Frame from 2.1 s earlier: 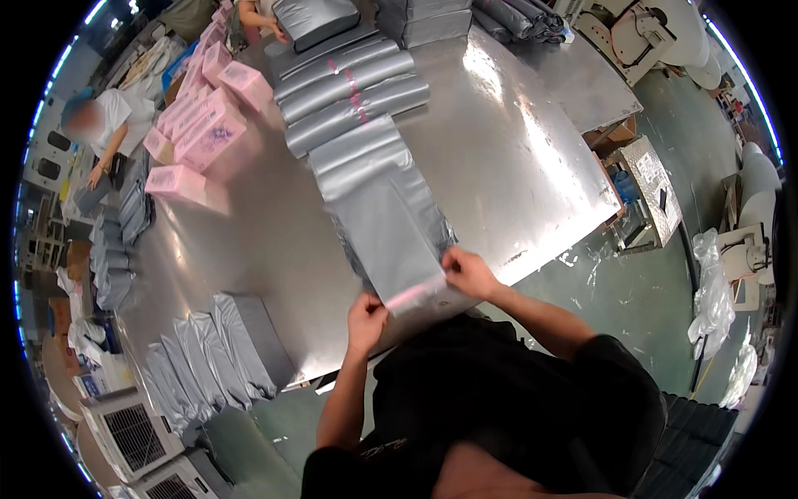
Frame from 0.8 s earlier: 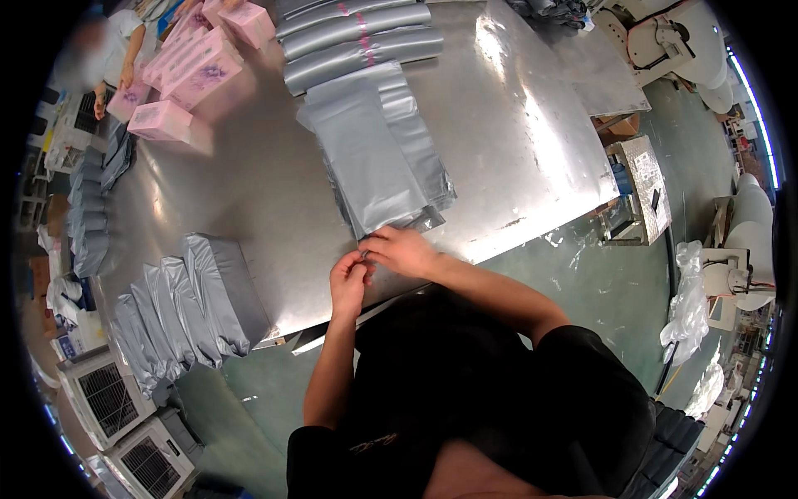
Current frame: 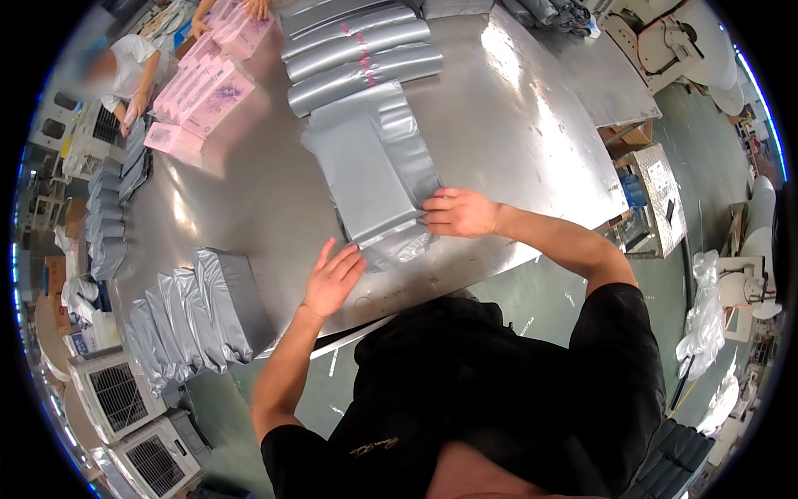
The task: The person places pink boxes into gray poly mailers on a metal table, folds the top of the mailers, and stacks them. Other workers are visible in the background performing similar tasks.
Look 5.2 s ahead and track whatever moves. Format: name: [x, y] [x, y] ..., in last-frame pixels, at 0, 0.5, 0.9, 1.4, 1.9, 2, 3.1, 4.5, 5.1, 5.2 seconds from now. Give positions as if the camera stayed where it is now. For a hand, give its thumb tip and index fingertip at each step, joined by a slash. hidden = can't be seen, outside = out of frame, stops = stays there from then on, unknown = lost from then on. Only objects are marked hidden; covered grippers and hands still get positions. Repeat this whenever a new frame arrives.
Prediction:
gray poly mailer: [362, 181] [356, 182] [286, 253] [231, 300] stops
gray poly mailer: hidden hidden [367, 178] [367, 178] [367, 178] [367, 178] [367, 178] [384, 154] [383, 244] [372, 210]
pink floral box: [175, 140] [175, 140] [175, 140] [175, 140] [189, 178] [244, 227] [434, 238] [362, 269] hidden hidden
left hand: [353, 272]/[363, 262] [345, 231]/[347, 231] [320, 315]/[335, 303] [284, 305]/[275, 295] [291, 281]/[244, 285] [295, 260]/[229, 263] [372, 234]/[361, 219] [350, 225]/[336, 207] [368, 314]/[369, 301] [372, 298]/[370, 291]
right hand: [444, 227]/[431, 227] [410, 200]/[410, 196] [303, 286]/[311, 245] [227, 162]/[207, 154] [175, 166]/[178, 161] [197, 170]/[199, 169] [470, 241]/[449, 223] [418, 210]/[421, 206] [449, 280]/[448, 273] [449, 272]/[449, 266]

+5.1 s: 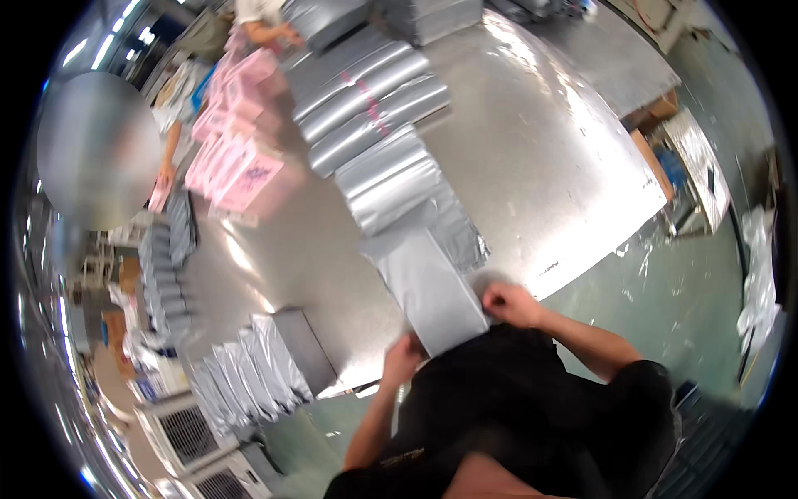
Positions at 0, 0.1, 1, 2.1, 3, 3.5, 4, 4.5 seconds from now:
gray poly mailer: [424, 284] [408, 253] [388, 229] [382, 232] [380, 240] [379, 236] [350, 308] [300, 344]
left hand: [421, 348]/[421, 336] [424, 333]/[421, 326] [427, 291]/[411, 287] [414, 306]/[412, 301] [396, 314]/[406, 297] [380, 285]/[389, 292] [368, 344]/[375, 330] [351, 361]/[351, 347]
right hand: [492, 308]/[490, 301] [491, 299]/[490, 294] [427, 288]/[420, 282] [422, 298]/[415, 291] [469, 254]/[449, 261] [433, 235]/[436, 240] [369, 324]/[360, 269] [298, 215]/[288, 202]

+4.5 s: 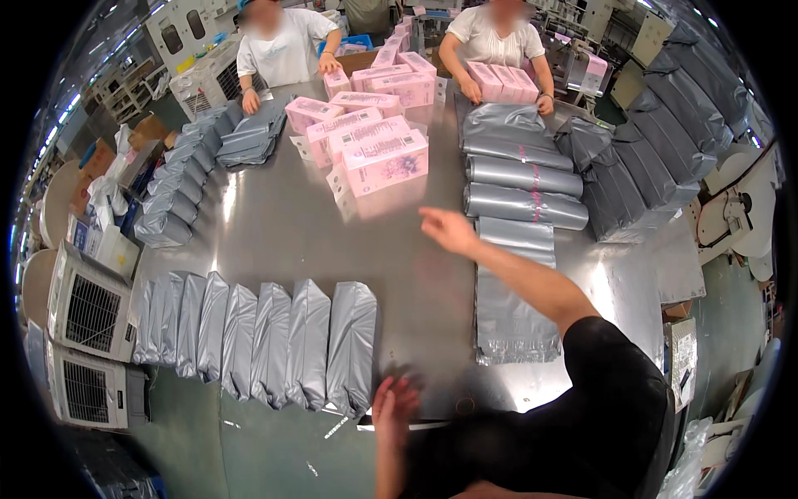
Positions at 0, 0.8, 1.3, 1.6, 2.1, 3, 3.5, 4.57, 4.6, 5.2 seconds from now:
gray poly mailer: [515, 306] [515, 306] [515, 306] [515, 306] [515, 306] [515, 306] [542, 271] [516, 313] [517, 313] [523, 306]
pink floral box: [387, 162] [382, 181] [463, 324] [518, 333] [570, 363] [519, 378] [506, 373] [501, 365] [501, 365] hidden
left hand: [390, 393]/[391, 379] [410, 392]/[411, 381] [433, 331]/[411, 301] [496, 314]/[484, 295] [575, 391]/[581, 351] [483, 333]/[490, 322] [483, 310]/[482, 307] [469, 384]/[467, 379] [471, 385]/[467, 381] [472, 377]/[471, 375]
right hand: [427, 228]/[424, 209] [401, 199]/[383, 160] [495, 310]/[480, 290] [559, 320]/[531, 313] [594, 366]/[567, 353] [536, 395]/[545, 360] [543, 318]/[545, 314] [532, 393]/[537, 387] [534, 394]/[539, 388] [489, 379]/[486, 366]

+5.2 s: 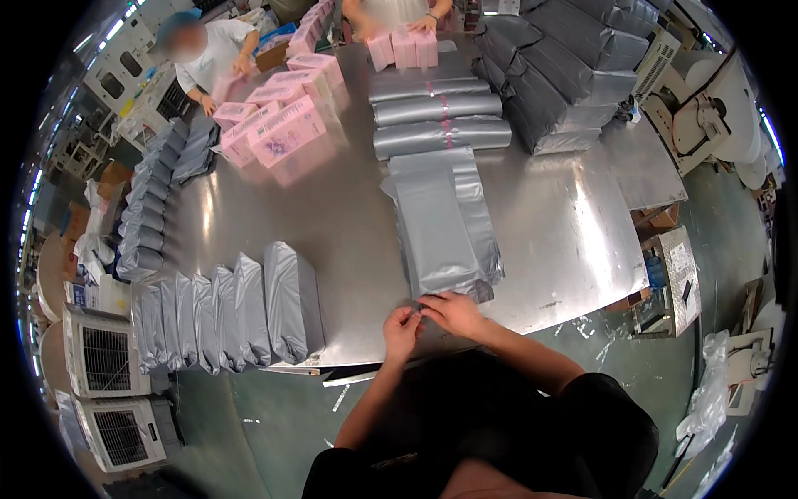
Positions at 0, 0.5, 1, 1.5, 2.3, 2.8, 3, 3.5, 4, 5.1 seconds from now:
gray poly mailer: [435, 231] [436, 245] [439, 231] [417, 256] [306, 301] stops
gray poly mailer: hidden hidden hidden [443, 197] [443, 197] [443, 197] [443, 197] [443, 197] [457, 206] [446, 236]
pink floral box: [287, 131] [287, 131] [287, 131] [287, 131] [288, 133] [387, 246] [449, 288] [456, 310] [456, 314] hidden
left hand: [418, 314]/[418, 313] [400, 324]/[400, 312] [409, 302]/[410, 297] [398, 296]/[397, 286] [406, 350]/[403, 340] [335, 277]/[379, 255] [440, 305]/[417, 273] [418, 272]/[420, 260] [411, 262]/[410, 258] [421, 311]/[415, 302]
right hand: [427, 312]/[421, 299] [562, 389]/[557, 384] [484, 286]/[487, 282] [455, 267]/[447, 252] [302, 135]/[284, 107] [426, 227]/[397, 211] [481, 299]/[466, 277] [492, 321]/[478, 308] [502, 292]/[495, 280] [487, 325]/[493, 318]

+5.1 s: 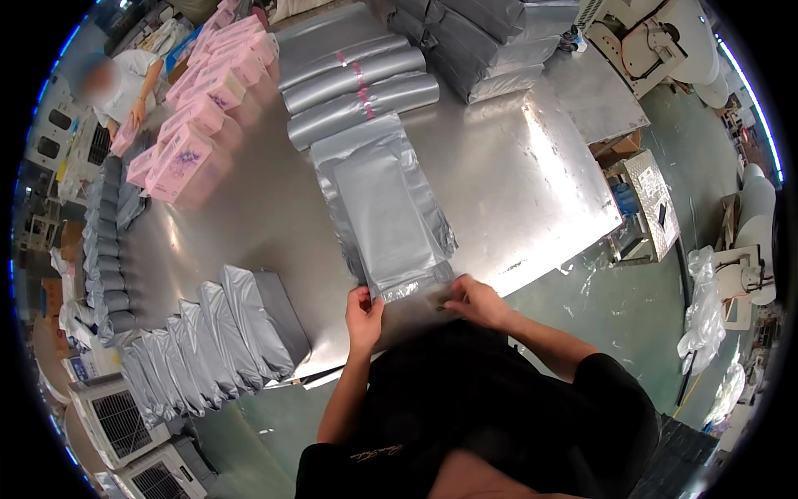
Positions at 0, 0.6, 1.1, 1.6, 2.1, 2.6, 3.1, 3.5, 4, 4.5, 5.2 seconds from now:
gray poly mailer: [384, 218] [380, 213] [381, 219] [387, 215] [371, 243] [278, 309] stops
gray poly mailer: hidden hidden hidden hidden [358, 176] [358, 176] [358, 176] [358, 176] [358, 176] [358, 176] [382, 189]
pink floral box: [181, 162] [181, 162] [181, 162] [181, 162] [181, 162] [181, 162] [180, 165] [200, 157] [362, 187] [419, 292] [418, 302]
left hand: [380, 298]/[371, 291] [376, 302]/[377, 296] [367, 301]/[377, 289] [349, 281]/[354, 283] [356, 283]/[366, 275] [360, 354]/[367, 343] [363, 322]/[360, 307] [363, 315]/[360, 301] [386, 325]/[382, 316] [364, 257]/[365, 247] [363, 270]/[361, 267]
right hand: [451, 302]/[456, 293] [383, 306]/[384, 302] [465, 262]/[443, 259] [451, 239]/[446, 242] [410, 243]/[401, 236] [295, 238]/[301, 236] [193, 154]/[173, 136] [212, 159]/[203, 128] [407, 206]/[397, 186] [438, 309]/[434, 268] [438, 243]/[435, 236]

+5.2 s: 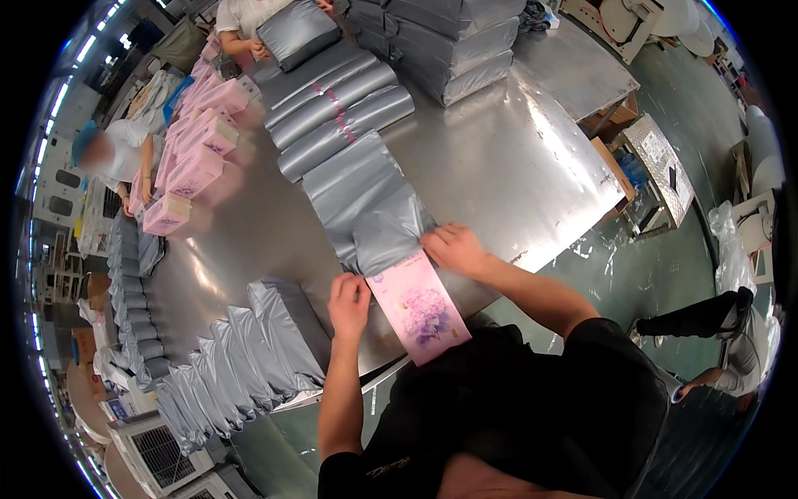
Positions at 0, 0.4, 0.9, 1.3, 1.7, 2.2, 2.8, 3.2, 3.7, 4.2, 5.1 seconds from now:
gray poly mailer: [231, 368] [231, 368] [231, 368] [231, 368] [231, 368] [231, 368] [231, 368] [231, 368] [231, 368] [249, 374] [169, 428]
gray poly mailer: [256, 354] [256, 354] [256, 354] [256, 354] [256, 354] [256, 354] [256, 354] [256, 354] [256, 354] [271, 359] [174, 420]
gray poly mailer: [288, 333] [288, 333] [288, 333] [288, 333] [288, 333] [288, 333] [288, 333] [288, 333] [288, 333] [295, 337] [181, 411]
gray poly mailer: [291, 329] [291, 329] [291, 329] [291, 329] [291, 329] [291, 329] [291, 329] [291, 329] [291, 329] [310, 328] [183, 406]
gray poly mailer: [368, 206] [381, 226] [380, 232] [376, 226] [377, 232] [373, 228] [373, 271] [323, 312] [343, 300] [336, 299] [215, 380]
left hand: [364, 284]/[361, 281] [387, 306]/[380, 298] [393, 309]/[389, 307] [387, 315]/[386, 309] [370, 316]/[374, 299] [364, 305]/[364, 303] [372, 322]/[379, 312] [340, 402]/[341, 391] [246, 379]/[220, 387] [241, 391]/[247, 383] [171, 446]/[175, 436]
right hand: [432, 248]/[428, 242] [444, 276]/[439, 267] [419, 308]/[420, 300] [390, 311]/[390, 306] [569, 322]/[557, 317] [441, 266]/[440, 263] [406, 292]/[393, 242] [338, 287]/[337, 265] [354, 285]/[358, 277] [366, 271]/[368, 276] [202, 393]/[211, 369]

